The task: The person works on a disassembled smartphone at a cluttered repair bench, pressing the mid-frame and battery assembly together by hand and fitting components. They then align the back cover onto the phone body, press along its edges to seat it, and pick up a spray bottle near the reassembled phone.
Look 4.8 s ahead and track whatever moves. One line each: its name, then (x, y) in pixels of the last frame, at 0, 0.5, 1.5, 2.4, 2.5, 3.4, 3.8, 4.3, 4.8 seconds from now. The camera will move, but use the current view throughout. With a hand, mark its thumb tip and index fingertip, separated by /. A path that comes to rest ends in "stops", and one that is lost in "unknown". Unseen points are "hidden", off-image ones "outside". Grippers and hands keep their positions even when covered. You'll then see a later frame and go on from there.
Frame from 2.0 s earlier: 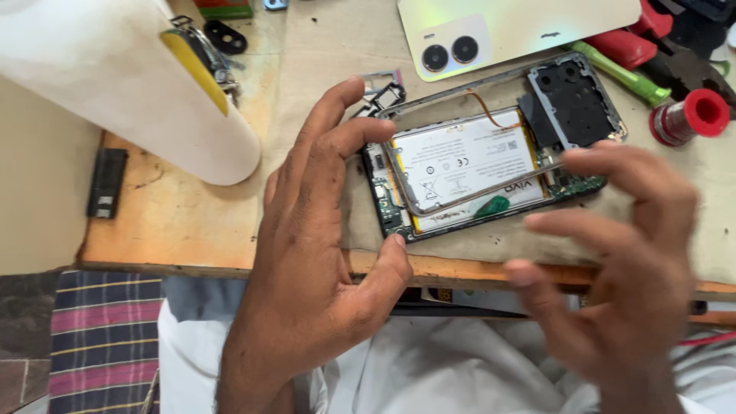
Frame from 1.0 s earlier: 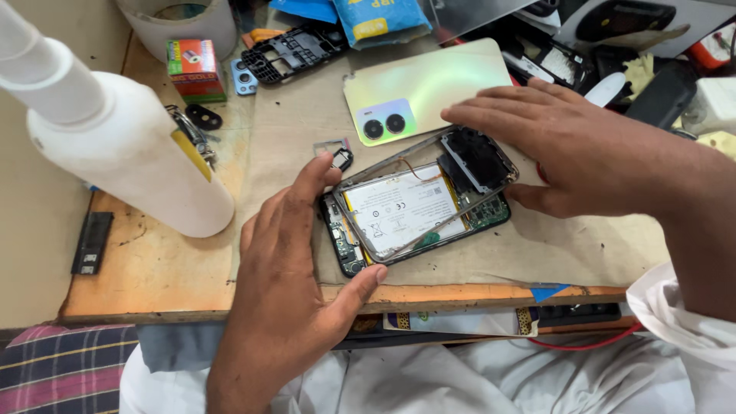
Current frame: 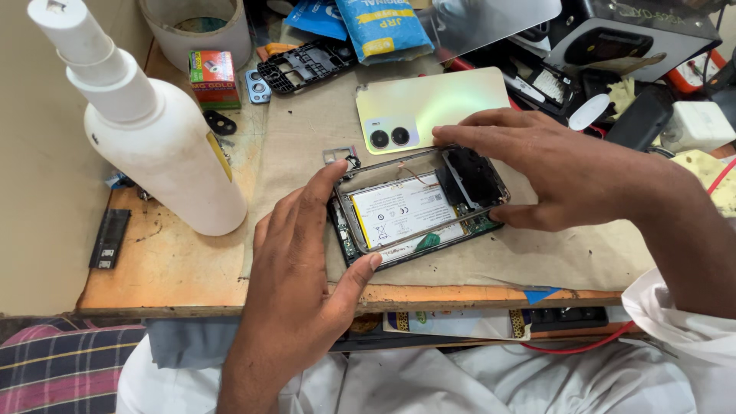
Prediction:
silver phone mid-frame: (422, 200) (429, 204) (435, 194) (435, 195) (435, 194) (422, 213) (424, 217) (422, 211) (427, 217)
small black and silver speaker module: (352, 163) (352, 163) (352, 163) (352, 163) (352, 163) (352, 163) (352, 163) (352, 163) (335, 176)
left hand: (376, 262)/(336, 161) (384, 275)/(334, 161) (389, 258)/(335, 160) (389, 255)/(336, 159) (390, 256)/(337, 158) (385, 274)/(344, 162) (384, 281)/(354, 166) (369, 283)/(341, 162) (372, 288)/(345, 170)
right hand: (497, 217)/(440, 126) (510, 233)/(463, 133) (496, 229)/(480, 194) (501, 235)/(474, 208) (504, 235)/(477, 207) (481, 251)/(462, 162) (480, 248)/(463, 164) (488, 238)/(477, 152) (375, 182)/(353, 160)

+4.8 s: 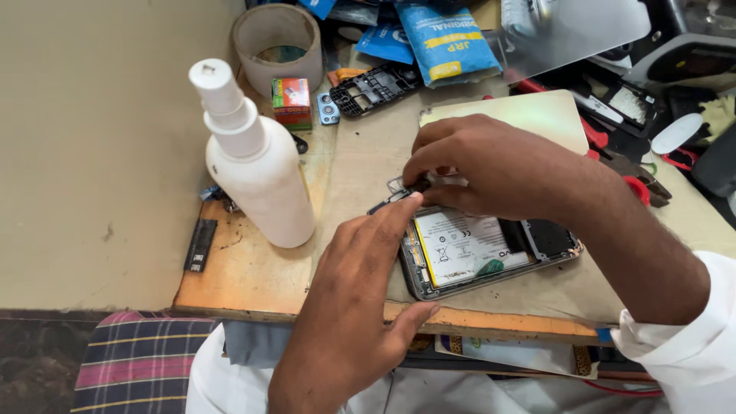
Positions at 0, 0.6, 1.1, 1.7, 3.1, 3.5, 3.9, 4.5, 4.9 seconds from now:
silver phone mid-frame: (489, 247) (489, 247) (489, 247) (489, 247) (505, 243) (506, 242) (499, 242) stops
small black and silver speaker module: (398, 197) (457, 279) (522, 370) (427, 330) (424, 276) (424, 276) (424, 276) (434, 279) (437, 280)
left hand: (431, 311)/(412, 194) (437, 312)/(410, 192) (475, 402)/(443, 280) (414, 330)/(418, 335) (441, 323)/(385, 210) (440, 318)/(387, 207) (448, 328)/(402, 219) (447, 330)/(419, 265) (454, 331)/(417, 247)
right hand: (436, 202)/(414, 179) (610, 401)/(607, 373) (529, 385)/(546, 372) (467, 372)/(453, 313) (482, 323)/(447, 215) (483, 329)/(446, 222) (486, 332)/(451, 222) (465, 326)/(428, 234) (464, 323)/(434, 266)

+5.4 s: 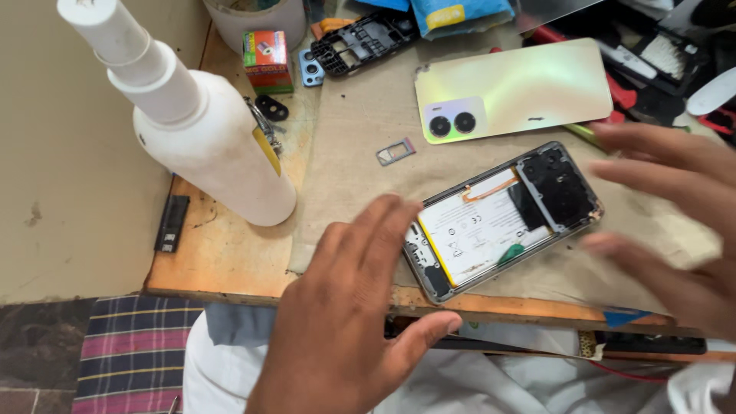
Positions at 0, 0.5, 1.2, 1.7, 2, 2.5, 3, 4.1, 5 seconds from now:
opened smartphone body with white battery: (501, 222) (497, 256) (500, 317) (493, 322) (488, 322) outside (614, 255) (561, 213) (646, 305)
silver phone mid-frame: (503, 222) (491, 253) (495, 311) (489, 317) (483, 317) outside (593, 242) (554, 202) (607, 282)
small black and silver speaker module: (425, 265) (460, 329) (502, 398) (499, 405) (484, 402) outside hidden hidden hidden
left hand: (460, 321)/(404, 201) (453, 339)/(417, 271) (449, 328)/(458, 308) (457, 338)/(463, 318) (451, 341)/(459, 319) (452, 367)/(475, 358) (520, 245)/(531, 214) (498, 183)/(499, 170) (541, 269)/(580, 223)
right hand: (592, 241)/(594, 160) (502, 346)/(453, 327) (516, 395)/(479, 367) (540, 392)/(500, 357) (520, 394)/(493, 360) outside/(558, 397) (672, 265)/(654, 220) (650, 195)/(636, 163) (641, 314)/(648, 250)

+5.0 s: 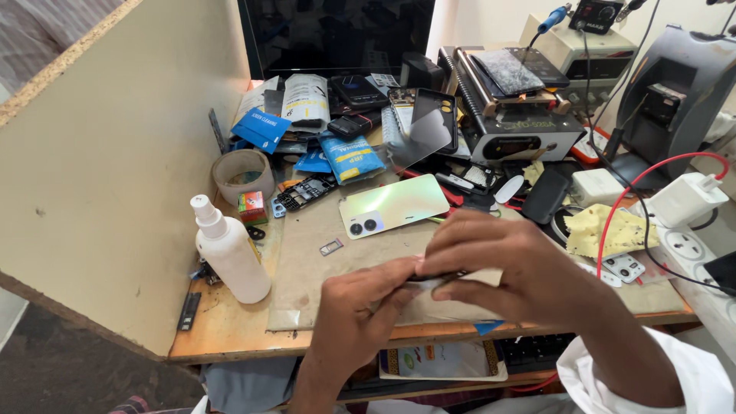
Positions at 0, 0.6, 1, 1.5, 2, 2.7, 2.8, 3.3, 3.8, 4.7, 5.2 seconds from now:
opened smartphone body with white battery: (428, 283) (393, 250) (396, 231) (399, 235) (407, 242) (414, 275) (421, 279) (430, 281) (447, 264) (408, 292) (373, 272)
silver phone mid-frame: (428, 284) (393, 248) (396, 226) (399, 231) (407, 240) (414, 274) (421, 278) (430, 282) (447, 262) (408, 303) (373, 271)
left hand: (409, 291)/(416, 261) (383, 259)/(376, 218) (398, 212)/(398, 203) (376, 233)/(379, 208) (383, 242)/(393, 226) (380, 287)/(376, 257) (394, 289)/(389, 268) (388, 290)/(388, 276) (434, 285)/(424, 257) (398, 312)/(397, 286) (314, 280)/(319, 263)
right hand: (448, 298)/(435, 263) (438, 243)/(429, 218) (439, 218)/(430, 195) (447, 218)/(437, 202) (450, 235)/(444, 219) (445, 276)/(434, 261) (443, 288)/(434, 267) (496, 284)/(494, 270) (486, 262)/(483, 242) (431, 321)/(429, 288) (417, 277)/(415, 259)

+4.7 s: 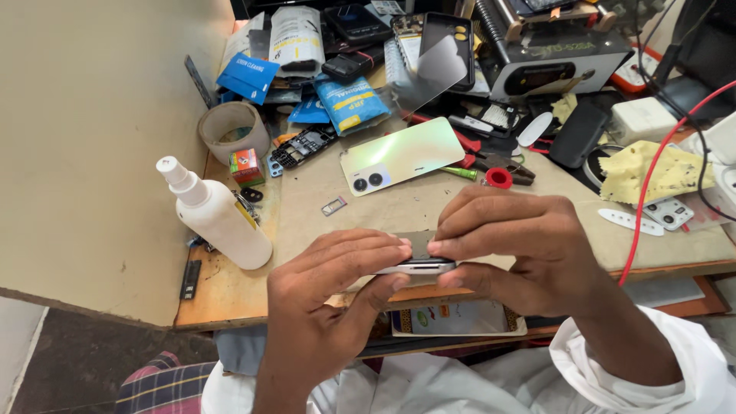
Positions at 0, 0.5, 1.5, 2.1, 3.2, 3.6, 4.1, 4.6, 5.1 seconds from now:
opened smartphone body with white battery: (414, 255) (377, 232) (439, 241) (414, 245) (452, 253) (430, 234) (420, 233) (403, 235) (458, 213)
silver phone mid-frame: (414, 268) (377, 230) (440, 251) (402, 249) (452, 258) (429, 229) (420, 229) (395, 229) (460, 184)
left hand: (404, 277)/(402, 250) (312, 244)/(317, 225) (386, 269)/(397, 240) (390, 256)/(398, 230) (387, 280)/(411, 235) (395, 254)/(394, 228) (397, 243)/(397, 227) (402, 234)/(400, 220) (452, 206)/(452, 170)
right hand: (441, 286)/(438, 250) (427, 235)/(424, 215) (498, 252)/(490, 229) (409, 261)/(422, 246) (409, 221)/(407, 223) (520, 242)/(510, 215) (487, 230)/(481, 204) (420, 235)/(415, 219) (506, 204)/(502, 164)

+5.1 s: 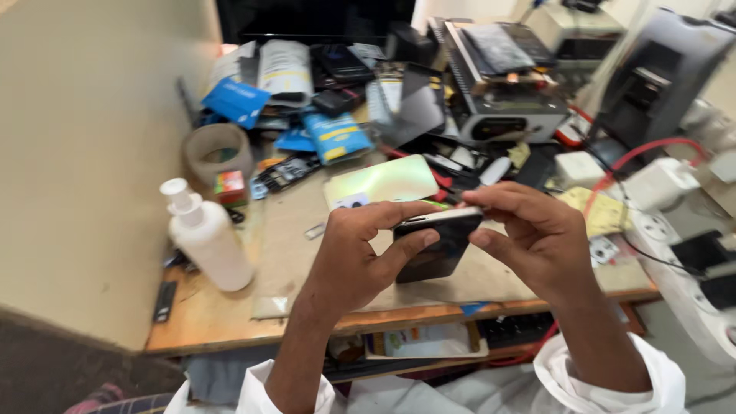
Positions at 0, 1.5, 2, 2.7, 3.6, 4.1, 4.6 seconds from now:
opened smartphone body with white battery: (435, 244) (425, 248) (409, 249) (382, 242) (448, 257) (449, 260) (436, 270)
silver phone mid-frame: (437, 219) (431, 232) (410, 239) (382, 247) hidden hidden hidden
left hand: (431, 237)/(431, 206) (409, 253)/(407, 228) (405, 245)/(411, 226) (322, 207)/(360, 181) (476, 226)/(429, 176) (467, 221)/(425, 181) (407, 207)/(415, 201)
right hand: (475, 238)/(472, 203) (452, 252)/(450, 220) (423, 251)/(421, 227) (451, 283)/(440, 264) (476, 249)/(435, 254) (478, 250)/(439, 251) (478, 248)/(411, 258)

